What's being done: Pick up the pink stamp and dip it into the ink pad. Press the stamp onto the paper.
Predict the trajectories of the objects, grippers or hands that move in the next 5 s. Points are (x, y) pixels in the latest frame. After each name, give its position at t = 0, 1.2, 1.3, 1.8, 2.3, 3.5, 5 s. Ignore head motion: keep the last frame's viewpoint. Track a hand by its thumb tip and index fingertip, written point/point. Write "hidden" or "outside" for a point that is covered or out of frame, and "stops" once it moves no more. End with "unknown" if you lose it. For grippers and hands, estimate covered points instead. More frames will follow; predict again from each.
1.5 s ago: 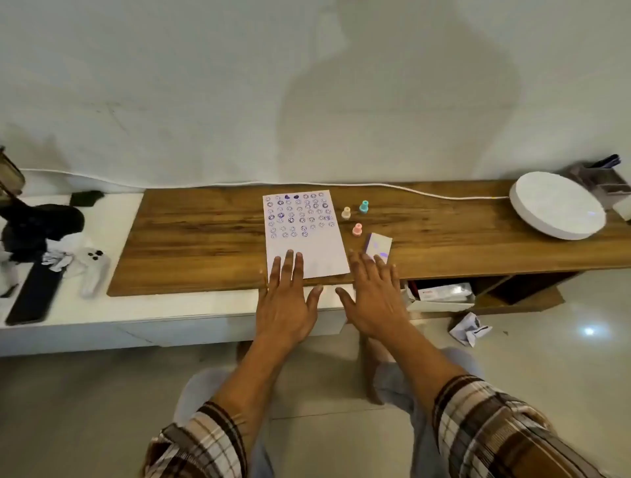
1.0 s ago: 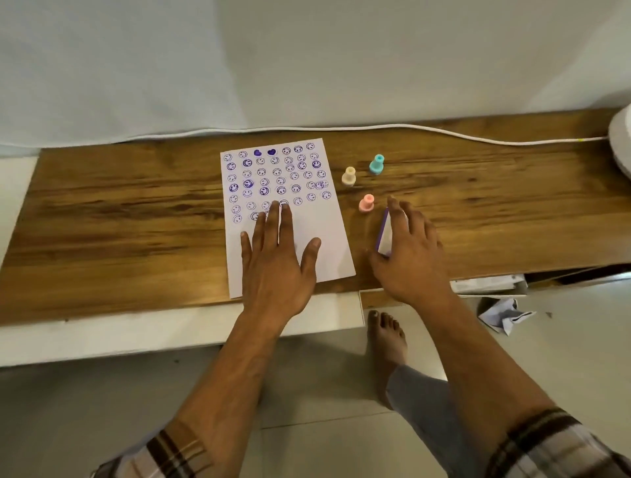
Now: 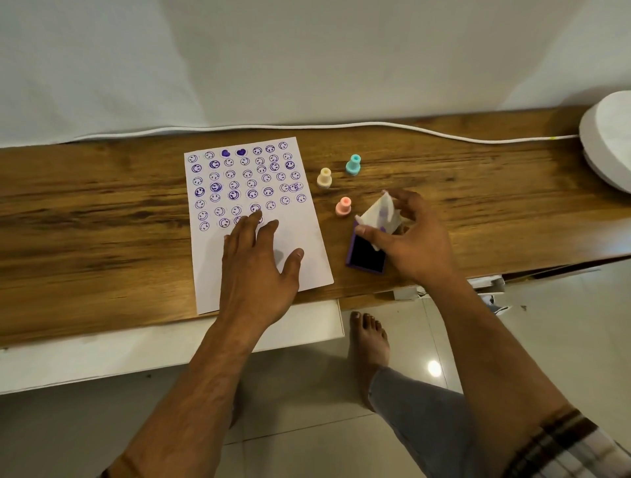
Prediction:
pink stamp: (344, 205) (343, 198) (338, 204) (316, 223) (359, 206) (367, 236) (367, 234)
pink stamp cap: (342, 211) (335, 202) (328, 207) (305, 224) (299, 229) (350, 266) (350, 267)
white ink-stained pad lid: (380, 216) (401, 188) stops
left hand: (300, 250)/(272, 220) (297, 243)/(282, 216) (303, 237)/(294, 209) (305, 234)/(298, 212) (297, 232)/(299, 222) (348, 280)/(345, 254) (346, 276)/(344, 253)
right hand: (363, 224)/(396, 188) (345, 198)/(346, 185) (342, 204)/(341, 192) (318, 226)/(315, 207) (360, 210)/(361, 192) (374, 237)/(372, 231) (369, 242)/(372, 225)

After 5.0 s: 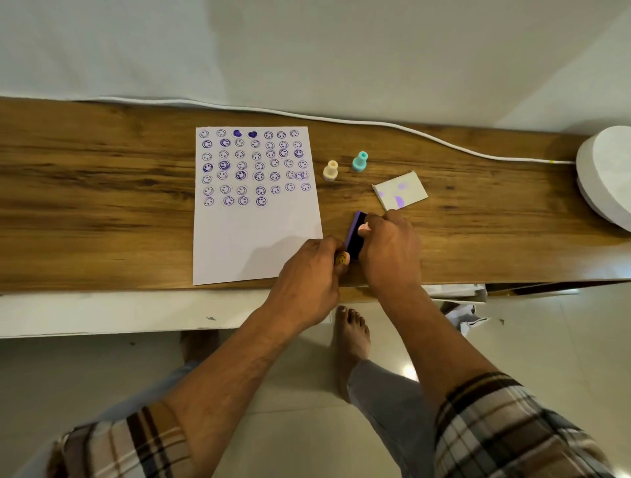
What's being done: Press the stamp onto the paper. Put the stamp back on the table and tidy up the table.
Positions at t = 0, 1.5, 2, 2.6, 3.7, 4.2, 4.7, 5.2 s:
pink stamp: (364, 229) (271, 198) hidden hidden (316, 209) (313, 220) (314, 230) (348, 186)
pink stamp cap: (344, 258) (254, 223) (255, 226) (253, 226) (296, 219) (300, 221) (303, 229) (343, 188)
left hand: (340, 266)/(341, 244) (251, 231)/(246, 216) (251, 232)/(244, 215) (251, 233)/(244, 216) (291, 227)/(293, 214) (295, 228)/(298, 215) (298, 235)/(298, 221) (291, 222)/(289, 202)
right hand: (365, 237)/(371, 221) (289, 198)/(280, 189) (284, 198)/(280, 190) (284, 194)/(281, 191) (320, 216)/(323, 196) (317, 226)/(321, 206) (317, 234)/(317, 218) (349, 184)/(353, 175)

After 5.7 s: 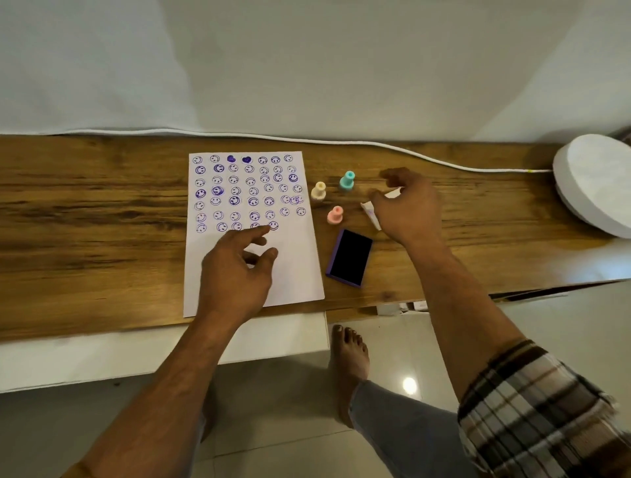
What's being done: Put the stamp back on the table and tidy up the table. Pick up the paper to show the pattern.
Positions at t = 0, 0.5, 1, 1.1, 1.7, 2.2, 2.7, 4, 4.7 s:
purple ink pad: (349, 258) (349, 258) (349, 258) (349, 258) (308, 260) (303, 260) (304, 263) (364, 228) (364, 228)
white ink-stained pad lid: (380, 206) (391, 195) (354, 253) (353, 254) (320, 262) (314, 260) (311, 273) (367, 239) (367, 239)
left hand: (273, 248)/(265, 225) (271, 247)/(264, 226) (266, 240)/(265, 221) (268, 241)/(266, 222) (295, 250)/(315, 249) (298, 248)/(313, 244) (303, 262)/(304, 240) (215, 240)/(215, 221) (200, 250)/(203, 245)
right hand: (367, 187)/(382, 168) (373, 206)/(412, 168) (338, 280)/(354, 217) (337, 281)/(354, 217) (303, 297)/(323, 223) (299, 293)/(316, 221) (338, 252)/(336, 245) (346, 240)/(352, 228) (284, 292)/(287, 268)

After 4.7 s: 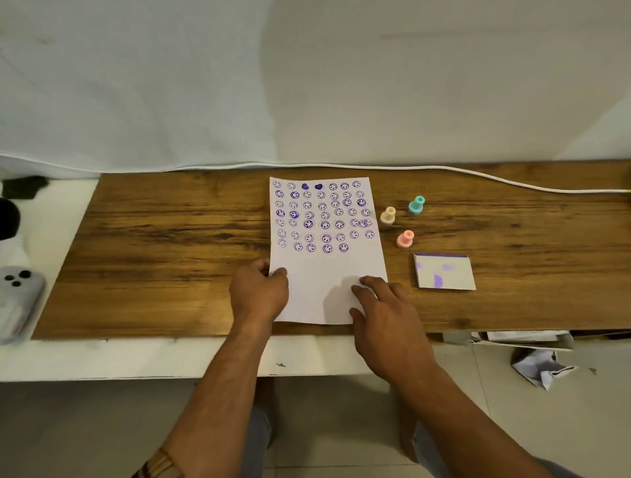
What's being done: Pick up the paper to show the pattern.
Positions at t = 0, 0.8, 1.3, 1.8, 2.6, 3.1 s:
white paper with stamped pattern: (326, 248) (337, 200) (339, 197) (337, 196) (325, 248) (328, 250)
left hand: (283, 269)/(286, 265) (282, 245)/(280, 237) (285, 242)/(282, 234) (283, 242)/(281, 233) (283, 271)/(275, 259) (296, 249)/(269, 229)
right hand: (355, 312)/(359, 288) (390, 245)/(392, 239) (392, 242)/(395, 236) (389, 241)/(392, 237) (381, 250)/(389, 243) (351, 250)/(382, 199)

